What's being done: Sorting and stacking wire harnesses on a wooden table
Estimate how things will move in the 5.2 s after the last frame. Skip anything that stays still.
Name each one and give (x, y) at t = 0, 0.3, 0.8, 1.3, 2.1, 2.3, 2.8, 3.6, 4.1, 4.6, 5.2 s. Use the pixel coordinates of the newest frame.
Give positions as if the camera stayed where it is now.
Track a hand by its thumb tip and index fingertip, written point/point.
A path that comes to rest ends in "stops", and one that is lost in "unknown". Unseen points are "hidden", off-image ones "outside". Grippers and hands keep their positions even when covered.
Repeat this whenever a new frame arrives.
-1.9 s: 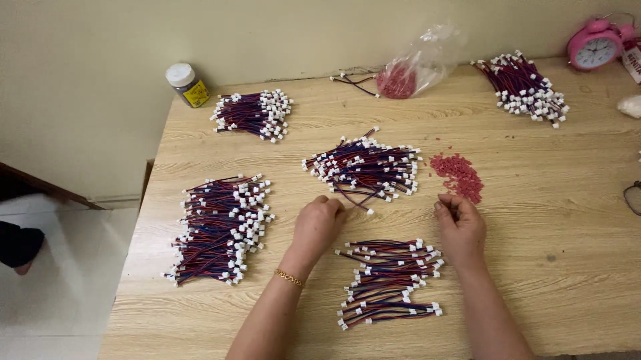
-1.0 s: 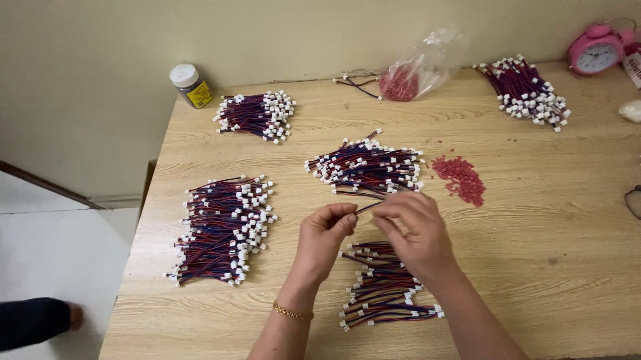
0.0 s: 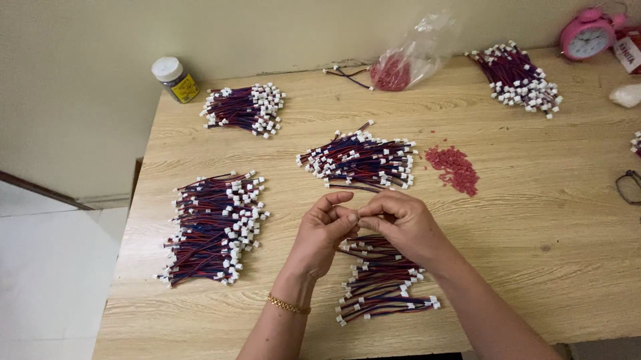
red and blue wire harness with white connectors: (371, 216) (383, 221) (384, 227) (377, 231) (377, 231) (377, 231) (377, 231) (377, 231) hidden hidden hidden
red and blue wire harness with white connectors: (353, 186) (353, 186) (353, 186) (356, 187) (393, 192) (395, 188) (383, 208) (380, 202) (379, 232) stops
red and blue wire harness with white connectors: hidden hidden hidden hidden hidden hidden hidden hidden (359, 179) (364, 180) (366, 191)
left hand: (355, 217)/(350, 198) (358, 230)/(355, 206) (353, 236)/(356, 229) (330, 192)/(328, 184) (350, 200)/(352, 193) (355, 204)/(352, 192) (360, 210)/(354, 194) (361, 206)/(357, 184) (330, 181)/(330, 172) (333, 175)/(329, 168) (348, 200)/(344, 194)
right hand: (358, 218)/(359, 214) (363, 232)/(361, 225) (427, 173)/(433, 166) (422, 172)/(426, 173) (364, 211)/(361, 197) (365, 205)/(358, 199) (363, 209)/(363, 204) (368, 208)/(362, 201) (420, 214)/(410, 199) (452, 204)/(443, 194) (433, 196)/(436, 193)

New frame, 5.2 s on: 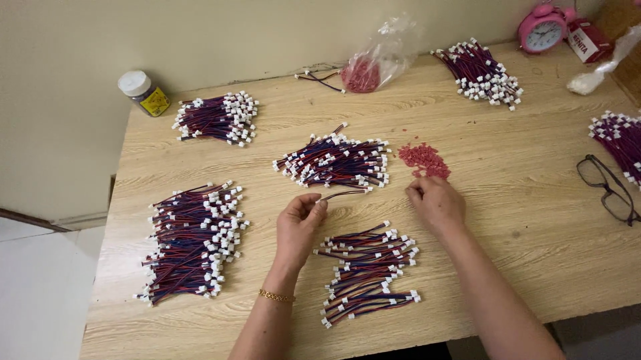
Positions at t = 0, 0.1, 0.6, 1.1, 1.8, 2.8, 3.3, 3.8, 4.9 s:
red and blue wire harness with white connectors: (343, 193) (344, 193) (351, 198) (348, 193) (350, 202) (355, 209) (361, 212) (359, 222) (362, 230)
left hand: (325, 204)/(321, 198) (321, 204)/(322, 198) (325, 203)/(327, 199) (325, 203)/(325, 197) (330, 205)/(333, 197) (335, 208)/(329, 194) (337, 213)/(331, 194) (342, 225)/(338, 208) (313, 198)/(308, 185)
right hand: (408, 193)/(411, 190) (409, 195)/(412, 191) (413, 195)/(415, 191) (371, 204)/(372, 194) (350, 211)/(347, 201) (341, 211)/(337, 207) (339, 216)/(337, 212) (346, 230)/(340, 221) (423, 192)/(416, 181)

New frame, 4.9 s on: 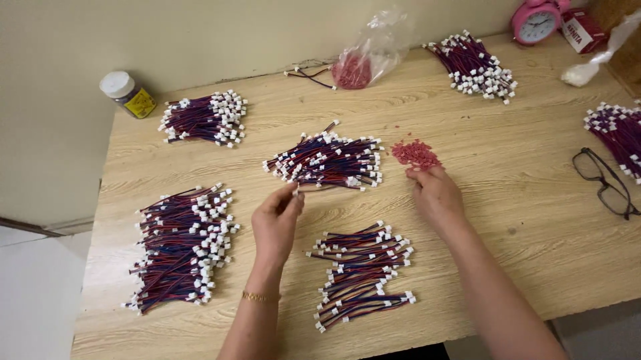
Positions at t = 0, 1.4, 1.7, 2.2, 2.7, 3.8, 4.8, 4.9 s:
red and blue wire harness with white connectors: (324, 188) (343, 212) (347, 210) (351, 215) (355, 213) (354, 221) (357, 227) (358, 226)
left hand: (303, 200)/(298, 187) (314, 217)/(315, 211) (318, 218)/(321, 209) (321, 219)/(324, 211) (323, 219)/(319, 207) (325, 223)/(321, 208) (327, 227)/(323, 209) (328, 228)/(324, 210)
right hand: (416, 191)/(409, 179) (410, 189)/(415, 188) (365, 207)/(363, 199) (340, 220)/(337, 216) (332, 221)/(331, 215) (333, 228)/(329, 218) (334, 231)/(328, 224) (339, 231)/(331, 224)

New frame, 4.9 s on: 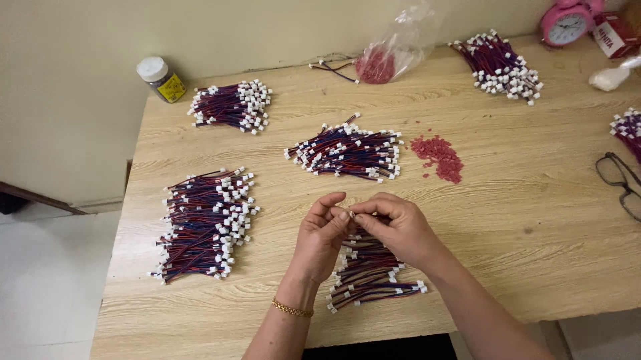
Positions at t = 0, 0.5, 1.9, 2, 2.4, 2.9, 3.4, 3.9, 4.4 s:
red and blue wire harness with white connectors: (375, 215) (386, 225) (364, 211) stops
left hand: (347, 213)/(343, 196) (358, 226)/(353, 205) (341, 223)/(342, 219) (336, 217)/(336, 216) (334, 188)/(332, 178) (341, 183)/(333, 175) (322, 167)/(316, 156) (318, 172)/(315, 171) (315, 179)/(315, 176)
right hand: (357, 215)/(350, 208) (369, 236)/(364, 225) (435, 183)/(435, 170) (430, 186)/(430, 174) (429, 189)/(428, 180) (429, 181)/(431, 177) (437, 189)/(439, 179) (445, 188)/(443, 177) (446, 186)/(444, 178)

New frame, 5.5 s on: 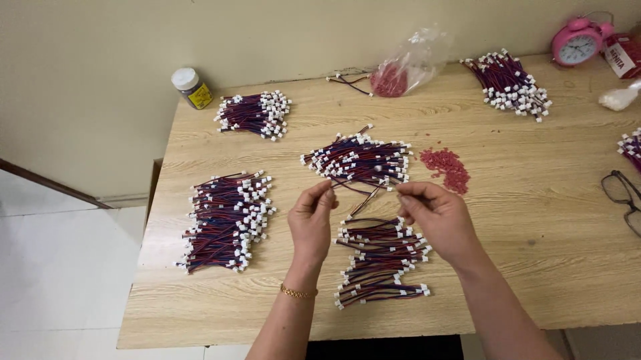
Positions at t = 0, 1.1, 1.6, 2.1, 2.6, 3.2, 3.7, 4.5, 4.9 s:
red and blue wire harness with white connectors: (351, 181) (384, 221) (387, 232) (378, 231) (387, 230) (387, 230) hidden hidden hidden
red and blue wire harness with white connectors: (365, 202) (365, 202) (365, 202) (365, 202) (372, 199) (378, 203) (376, 197) (370, 207) (376, 210)
left hand: (330, 191)/(329, 182) (361, 219)/(357, 206) (366, 234)/(363, 218) (355, 214)/(347, 205) (346, 212)/(343, 208) (347, 207)/(348, 203) (355, 205)/(354, 198) (350, 209)/(353, 202) (357, 215)/(355, 206)
right hand: (403, 203)/(400, 191) (362, 221)/(363, 215) (374, 240)/(369, 233) (374, 223)/(366, 219) (453, 204)/(455, 195) (454, 194)/(459, 194) (393, 215)/(392, 202) (372, 214)/(370, 204) (367, 218)/(366, 207)

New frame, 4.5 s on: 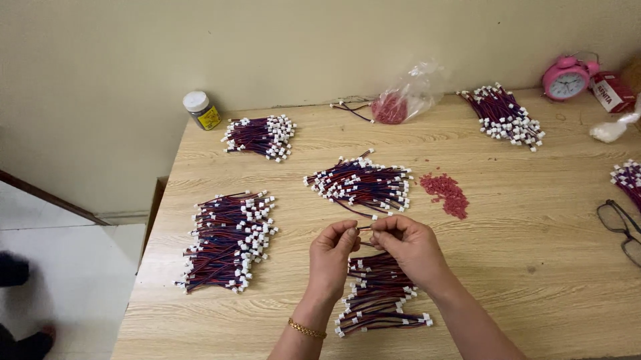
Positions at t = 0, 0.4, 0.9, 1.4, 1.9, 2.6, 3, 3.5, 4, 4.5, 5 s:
red and blue wire harness with white connectors: (373, 228) (378, 231) (385, 237) (386, 242) (366, 241) (375, 256) (375, 256) (375, 256) hidden hidden hidden
red and blue wire harness with white connectors: (354, 211) (354, 211) (354, 211) (354, 211) (354, 211) (345, 196) (347, 204) (366, 225) (369, 235) (372, 238) (375, 239)
left hand: (353, 230)/(355, 223) (359, 236)/(357, 227) (362, 241)/(356, 226) (360, 243)/(354, 225) (353, 237)/(355, 224) (330, 204)/(328, 199) (337, 220)/(336, 215) (338, 229)/(341, 223) (342, 238)/(345, 233) stops
right hand: (374, 235)/(372, 225) (369, 239)/(368, 228) (366, 242)/(363, 238) (369, 245)/(365, 239) (369, 240)/(362, 234) (449, 221)/(444, 209) (440, 220)/(431, 208) (428, 213)/(431, 211) (438, 220)/(439, 216) (429, 223)/(431, 220) (444, 217)/(445, 216)

